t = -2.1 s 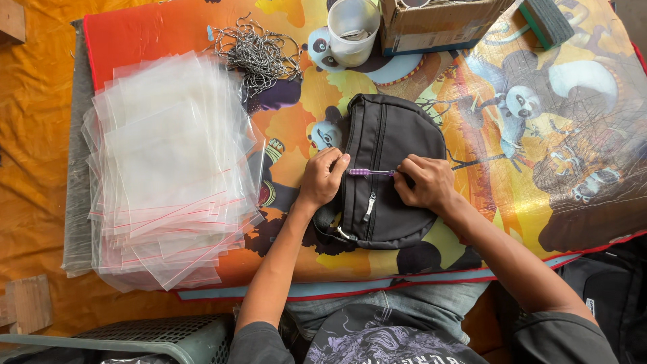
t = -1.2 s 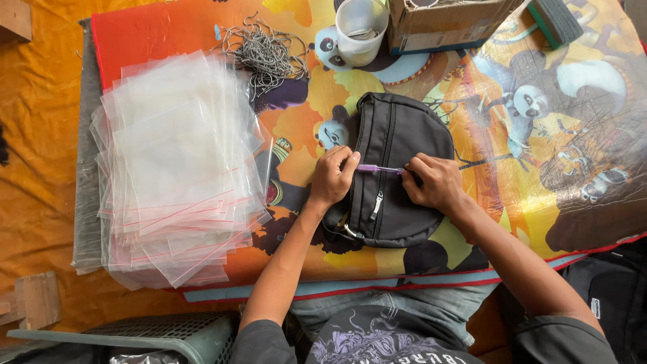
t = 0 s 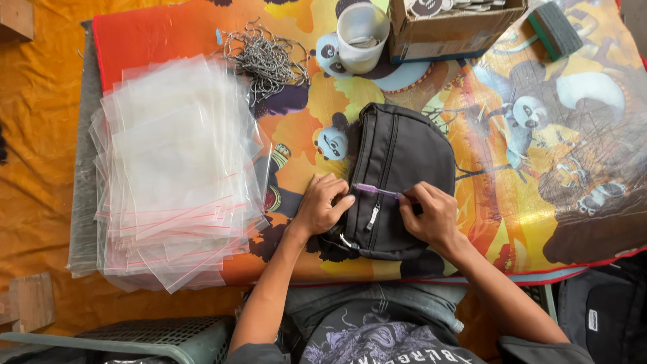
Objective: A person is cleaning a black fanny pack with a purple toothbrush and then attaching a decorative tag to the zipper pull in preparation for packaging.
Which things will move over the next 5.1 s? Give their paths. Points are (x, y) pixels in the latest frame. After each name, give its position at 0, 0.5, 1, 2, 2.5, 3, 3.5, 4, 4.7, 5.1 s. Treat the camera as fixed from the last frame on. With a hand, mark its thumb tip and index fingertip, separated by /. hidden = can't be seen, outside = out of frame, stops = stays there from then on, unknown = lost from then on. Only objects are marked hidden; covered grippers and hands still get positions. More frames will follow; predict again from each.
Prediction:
purple toothbrush: (396, 195) (388, 225) (404, 193) (404, 127) (426, 130) (433, 134) (488, 194) (462, 237) (468, 188) (437, 226)
left hand: (355, 197)/(340, 202) (351, 195)/(337, 202) (355, 202)/(341, 204) (354, 159)/(347, 172) (380, 163)/(380, 157) (403, 179)/(410, 157) (404, 179)/(410, 158) (404, 179)/(410, 159) (401, 179)/(410, 160) (392, 172)/(407, 161)
right hand: (401, 196)/(406, 197) (396, 222)/(406, 229) (410, 196)/(414, 195) (410, 132)/(419, 138) (432, 137)/(436, 133) (442, 141)/(445, 139) (497, 204)/(501, 205) (474, 245)/(478, 250) (479, 201)/(481, 198) (451, 237)/(449, 231)

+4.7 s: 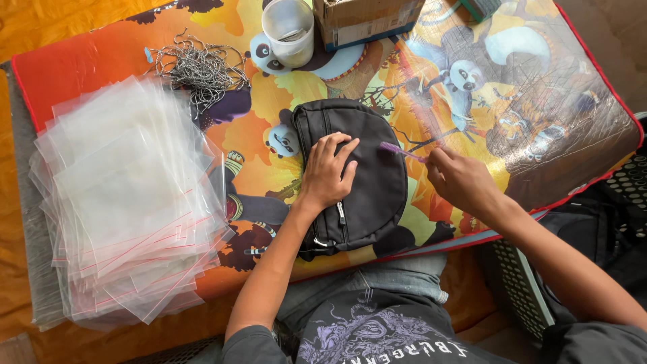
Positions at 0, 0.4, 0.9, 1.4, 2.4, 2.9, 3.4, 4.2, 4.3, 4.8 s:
purple toothbrush: (420, 159) (398, 201) (413, 160) (407, 114) (387, 214) (353, 228) (358, 218) (399, 128) (418, 145) (458, 212)
left hand: (353, 163)/(357, 143) (343, 157)/(354, 143) (344, 160)/(355, 144) (333, 170)/(340, 137) (317, 148)/(325, 128) (308, 163)/(315, 148) (317, 164)/(316, 147) (323, 173)/(345, 154) (324, 173)/(346, 155) (372, 174)/(397, 157)
right hand: (432, 169)/(433, 166) (413, 209)/(409, 203) (430, 168)/(426, 164) (415, 122)/(418, 120) (402, 220)/(404, 215) (370, 234)/(367, 227) (372, 219)/(369, 213) (411, 135)/(411, 131) (433, 157)/(427, 152) (468, 224)/(472, 220)

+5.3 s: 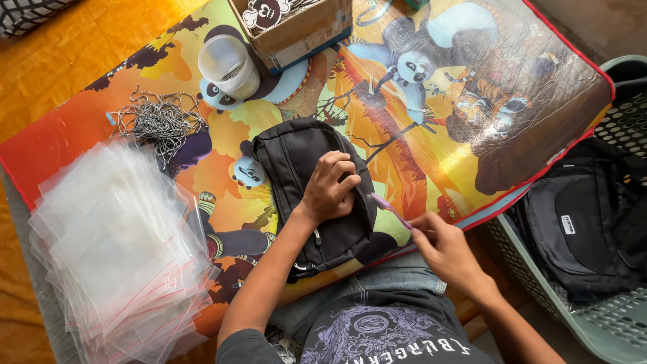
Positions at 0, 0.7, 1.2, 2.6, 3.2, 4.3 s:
black fanny pack: (316, 195) (314, 196) (316, 195) (310, 197) (279, 190) (290, 189)
purple toothbrush: (403, 221) (377, 185) (420, 253) (267, 202) (302, 135) (361, 77)
left hand: (346, 184)/(358, 182) (343, 182)/(356, 175) (348, 183)/(369, 163) (214, 255)/(217, 246) (222, 254)/(230, 247) (339, 205)/(348, 205)
right hand: (414, 231)/(409, 224) (380, 193)/(384, 194) (431, 266)/(435, 270) (269, 228)/(283, 209) (307, 175)/(311, 163) (355, 125)/(355, 107)

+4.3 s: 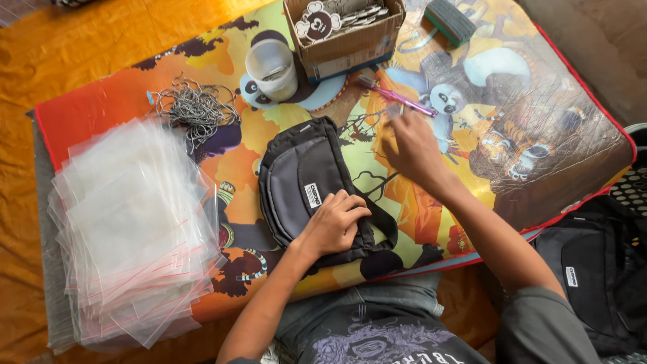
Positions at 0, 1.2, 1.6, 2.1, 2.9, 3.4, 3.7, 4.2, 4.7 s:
black fanny pack: (313, 192) (322, 197) (321, 195) (324, 195) (324, 197) stops
thin metal ball chain: hidden hidden hidden hidden hidden hidden hidden (232, 101) (202, 95)
left hand: (358, 216)/(367, 217) (367, 216)/(373, 218) (367, 219)/(374, 211) (367, 219)/(373, 215) (368, 221)/(376, 212) (348, 214)/(357, 202) (290, 189)/(295, 175) (217, 185)/(219, 171) (200, 177)/(204, 163)
right hand: (384, 142)/(388, 125) (371, 192)/(361, 205) (386, 230)/(386, 222) (392, 234)/(391, 226) (388, 215)/(390, 208) (389, 205)/(394, 199) (342, 176)/(350, 169) (247, 126)/(247, 117) (196, 83)/(201, 87)

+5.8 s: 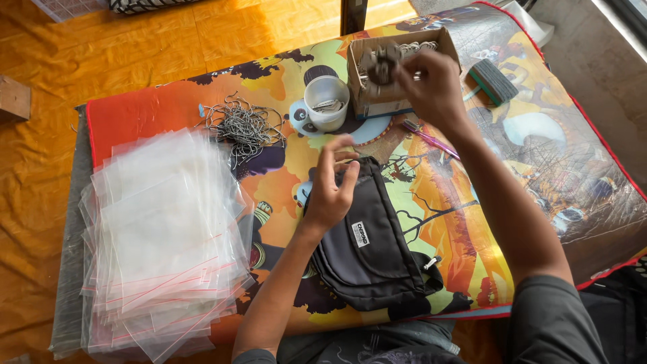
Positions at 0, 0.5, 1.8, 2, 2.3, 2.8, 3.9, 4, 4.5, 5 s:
black and white decorative tag: (383, 67) (387, 251) (401, 272) (400, 272) (401, 275) (398, 275) (390, 275) (389, 274) (388, 260) (389, 262)
thin metal ball chain: hidden (418, 241) (415, 264) (414, 263) (414, 267) (411, 271) (413, 265) (410, 266) (411, 256) (419, 265)
left hand: (355, 164)/(351, 142) (396, 248)/(395, 229) (410, 268)/(418, 249) (410, 268)/(418, 250) (410, 271)/(419, 252) (402, 263)/(415, 249) (392, 261)/(402, 252) (388, 262)/(400, 253) (406, 271)/(420, 254) (416, 272)/(418, 266)
right hand: (397, 70)/(401, 74) (425, 247)/(416, 244) (416, 269)/(410, 266) (419, 269)/(411, 266) (420, 270)/(417, 251) (412, 274)/(407, 269) (429, 258)/(428, 256) (424, 262)/(426, 256) (419, 264)/(420, 257) (426, 263)/(426, 255)

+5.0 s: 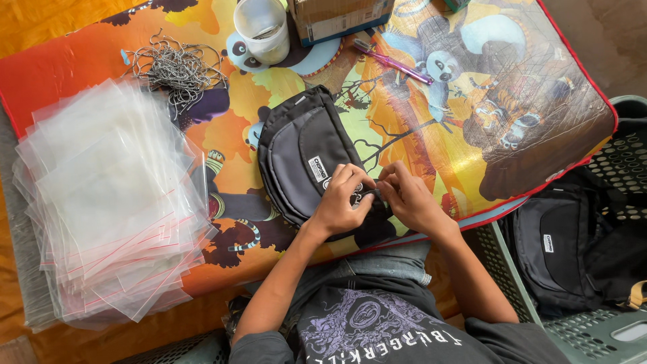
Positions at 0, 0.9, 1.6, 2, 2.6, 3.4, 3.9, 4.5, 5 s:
left hand: (372, 195)/(373, 188) (385, 193)/(382, 186) (383, 190)/(383, 190) (381, 191)/(381, 190) (378, 198)/(376, 195) (376, 198)/(376, 194) (377, 197)/(379, 193) (384, 194)/(379, 194) (360, 203)/(375, 189)
right hand: (382, 186)/(382, 178) (389, 188)/(390, 187) (391, 196)/(392, 192) (389, 188)/(388, 191) (389, 189)/(389, 191) (388, 190)/(387, 191) (386, 189)/(385, 189) (387, 197)/(396, 197) (394, 197)/(397, 200)

